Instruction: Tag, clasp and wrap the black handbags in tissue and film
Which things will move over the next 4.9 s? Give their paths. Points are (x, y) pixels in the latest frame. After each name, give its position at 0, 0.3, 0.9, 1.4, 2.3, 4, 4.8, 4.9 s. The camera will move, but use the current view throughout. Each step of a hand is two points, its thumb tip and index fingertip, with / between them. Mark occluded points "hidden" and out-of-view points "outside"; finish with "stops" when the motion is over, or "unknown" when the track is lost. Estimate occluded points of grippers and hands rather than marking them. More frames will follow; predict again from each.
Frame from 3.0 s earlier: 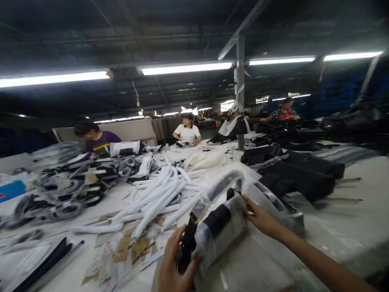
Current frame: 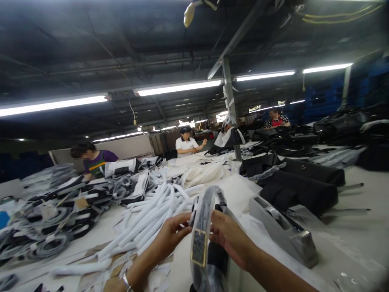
black handbag with film-wrapped buckle strap: (214, 255) (217, 256) (225, 277) (230, 273) (222, 268) (201, 251) hidden hidden
left hand: (197, 228)/(202, 221) (200, 236)/(205, 229) (210, 220)/(208, 214) (214, 221)/(204, 217) (202, 210)/(202, 209) (177, 214)/(174, 211) unknown
right hand: (209, 209)/(202, 217) (211, 219)/(209, 228) (215, 219)/(208, 227) (219, 218)/(208, 225) (232, 290)/(225, 260) (286, 218)/(293, 227) (207, 208)/(205, 211) (199, 224)/(197, 228)

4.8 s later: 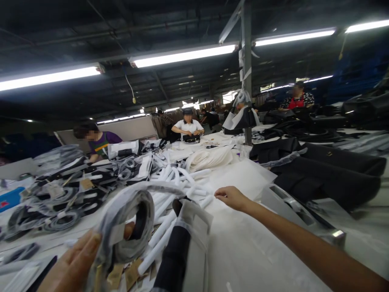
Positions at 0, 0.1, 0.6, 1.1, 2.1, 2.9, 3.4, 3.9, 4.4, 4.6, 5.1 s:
black handbag with film-wrapped buckle strap: hidden hidden hidden (137, 275) outside outside outside outside outside outside outside
white and brown paper strip: hidden hidden (156, 279) (191, 244) (233, 241) (211, 257) (191, 271) (187, 239) (232, 266) (226, 264) (212, 259)
right hand: (217, 197)/(213, 199) (207, 212)/(205, 216) (166, 283)/(164, 269) (207, 242)/(205, 248) (239, 247)/(245, 256) (225, 275)/(207, 251) (226, 276)/(213, 271) (221, 268)/(202, 240) (253, 245)/(222, 249) (234, 285)/(207, 253) (216, 258)/(210, 247)

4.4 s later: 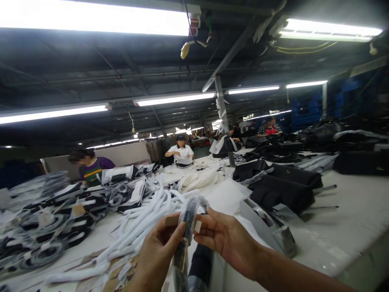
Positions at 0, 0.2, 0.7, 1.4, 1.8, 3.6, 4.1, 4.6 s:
black handbag with film-wrapped buckle strap: (199, 264) (198, 266) (198, 272) (212, 256) (216, 257) hidden hidden (206, 255)
white and brown paper strip: (198, 226) (195, 226) (188, 226) hidden hidden hidden hidden (176, 228)
left hand: (187, 223)/(185, 216) (187, 224)/(186, 215) (186, 228)/(188, 218) (172, 229)/(172, 227) (178, 227)/(176, 224) unknown
right hand: (204, 209)/(193, 217) (194, 224)/(185, 220) (189, 221)/(189, 225) (180, 225)/(186, 226) (183, 222)/(188, 227) (268, 212)/(273, 218) (291, 217)/(288, 223) (293, 241)/(294, 243)

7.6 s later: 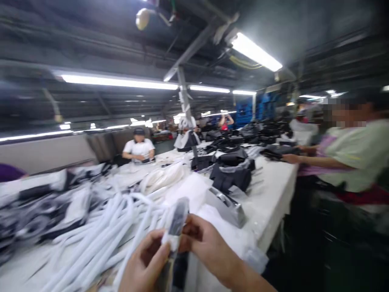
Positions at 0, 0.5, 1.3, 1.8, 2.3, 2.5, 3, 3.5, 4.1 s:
black handbag with film-wrapped buckle strap: (179, 266) (181, 267) (166, 282) (170, 271) (173, 279) stops
white and brown paper strip: (171, 241) (174, 238) (163, 225) (175, 209) (175, 214) stops
brown and white hang tag with string: hidden hidden hidden hidden outside outside (149, 249) (162, 232) (186, 238)
left hand: (169, 241)/(170, 240) (178, 236)/(174, 234) outside/(145, 291) outside outside (73, 260)/(76, 267) (131, 216)/(134, 222) (140, 208)/(142, 216) (145, 215)/(150, 214)
right hand: (170, 240)/(168, 232) (180, 236)/(173, 217) (154, 224)/(162, 217) (175, 206)/(176, 212) (180, 226)/(178, 219) (160, 245)/(154, 243) (145, 243)/(141, 235) (163, 226)/(157, 213) (175, 223)/(166, 215)

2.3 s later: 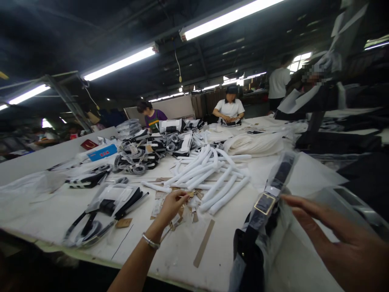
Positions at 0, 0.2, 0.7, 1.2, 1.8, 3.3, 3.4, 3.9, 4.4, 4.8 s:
brown and white hang tag with string: (177, 217) (175, 207) (248, 209) (267, 206) (312, 241) (316, 285) (303, 281) (279, 253) (260, 232) (252, 244)
left hand: (192, 195)/(190, 197) (191, 175)/(191, 179) (239, 171)/(237, 177) (249, 168)/(245, 176) (262, 181)/(262, 181) (257, 224)/(252, 226) (245, 216)/(243, 222) (241, 226)/(246, 222) (251, 233)/(255, 227) (252, 232)/(253, 221)
right hand: (287, 213)/(281, 201) (259, 214)/(249, 206) (243, 201)/(237, 190) (271, 201)/(257, 180) (290, 209)/(271, 189) (269, 227)/(259, 225) (271, 240)/(262, 224) (282, 257)/(268, 242) (263, 230)/(261, 204) (261, 237)/(247, 204)

